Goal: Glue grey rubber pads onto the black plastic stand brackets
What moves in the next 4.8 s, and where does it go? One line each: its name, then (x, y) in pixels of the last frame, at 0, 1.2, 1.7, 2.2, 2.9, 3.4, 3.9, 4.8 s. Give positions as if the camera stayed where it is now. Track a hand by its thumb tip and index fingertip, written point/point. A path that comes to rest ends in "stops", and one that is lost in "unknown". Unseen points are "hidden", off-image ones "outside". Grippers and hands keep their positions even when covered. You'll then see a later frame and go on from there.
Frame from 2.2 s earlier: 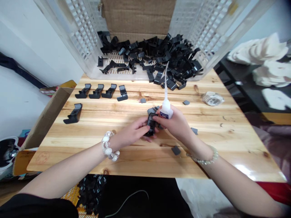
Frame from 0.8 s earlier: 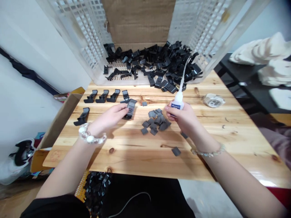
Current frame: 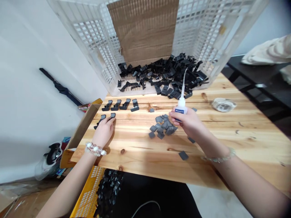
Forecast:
white glue bottle with long nozzle: (181, 107) (183, 105) (172, 115) (175, 112) (173, 112) (170, 116) (168, 118) (167, 119)
black plastic stand bracket: hidden (156, 92) (149, 132) (149, 134) (144, 126) (143, 124) (141, 123) (142, 122)
left hand: (113, 123)/(116, 119) (155, 87)/(158, 87) (148, 120)/(153, 123) (151, 124)/(154, 125) (151, 125)/(152, 123) (153, 125)/(152, 124) stops
right hand: (168, 114)/(173, 113) (174, 111)/(179, 111) (167, 120)/(167, 117) (165, 117)/(171, 116) (162, 119)/(168, 116) (157, 122)/(162, 121) (157, 126)/(160, 123) (155, 126)/(159, 123)

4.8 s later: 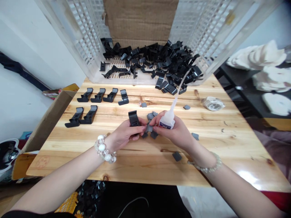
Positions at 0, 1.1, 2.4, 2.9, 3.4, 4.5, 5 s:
white glue bottle with long nozzle: (168, 120) (160, 124) (187, 100) (190, 107) stops
black plastic stand bracket: (134, 121) (146, 129) (140, 127) (142, 129) stops
grey square rubber pad: (149, 128) hidden (141, 121) (143, 122) stops
left hand: (149, 128)/(147, 125) (150, 130)/(154, 130) (144, 124)/(150, 126) (146, 126)/(151, 128) stops
right hand: (152, 128)/(157, 124) (149, 129)/(151, 127) (190, 95)/(197, 106) (188, 102)/(195, 101) (185, 103)/(193, 101) stops

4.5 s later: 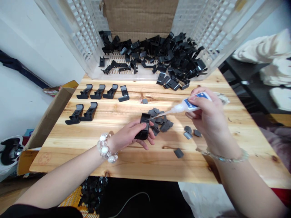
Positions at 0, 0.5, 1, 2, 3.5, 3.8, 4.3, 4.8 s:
white glue bottle with long nozzle: (193, 104) (194, 103) (194, 104) (196, 105) (180, 107) (164, 117) (166, 117) (163, 120)
grey square rubber pad: (145, 120) (145, 120) (145, 120) (145, 121) (145, 123) (148, 124) (151, 121) (149, 124)
left hand: (148, 123)/(153, 125) (147, 124)/(152, 126) (148, 123)/(153, 126) (147, 124)/(152, 126) (148, 124)/(153, 124) (151, 126)/(154, 130) (152, 132)/(155, 132) (152, 133)/(156, 133)
right hand: (188, 98)/(196, 97) (188, 99)/(196, 97) (189, 98)/(197, 97) (190, 99)/(198, 97) (170, 116)/(175, 105) (152, 124)/(155, 122) (154, 120)/(157, 122) (154, 123)/(155, 124)

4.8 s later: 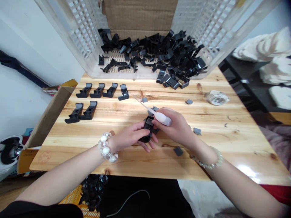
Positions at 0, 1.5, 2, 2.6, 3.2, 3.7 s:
white glue bottle with long nozzle: (162, 119) (163, 115) (163, 115) (163, 115) (172, 109) (183, 103)
black plastic stand bracket: (147, 129) (148, 130) (148, 130) (148, 131) (142, 121) (105, 116)
grey square rubber pad: (149, 122) (149, 122) (150, 122) (151, 123) (143, 113) (108, 109)
left hand: (152, 131)/(155, 131) (154, 133)/(156, 133) (154, 133)/(156, 133) (155, 134)/(156, 136) (145, 118)/(147, 125) (105, 109)/(100, 101)
right hand: (153, 121)/(155, 122) (152, 122)/(156, 120) (152, 124)/(157, 120) (152, 124)/(156, 120) (156, 115)/(162, 114) (169, 104)/(173, 106)

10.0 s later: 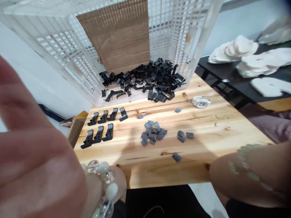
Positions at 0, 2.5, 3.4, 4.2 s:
white glue bottle with long nozzle: hidden outside (166, 89) (156, 122)
black plastic stand bracket: hidden hidden (136, 124) (140, 134)

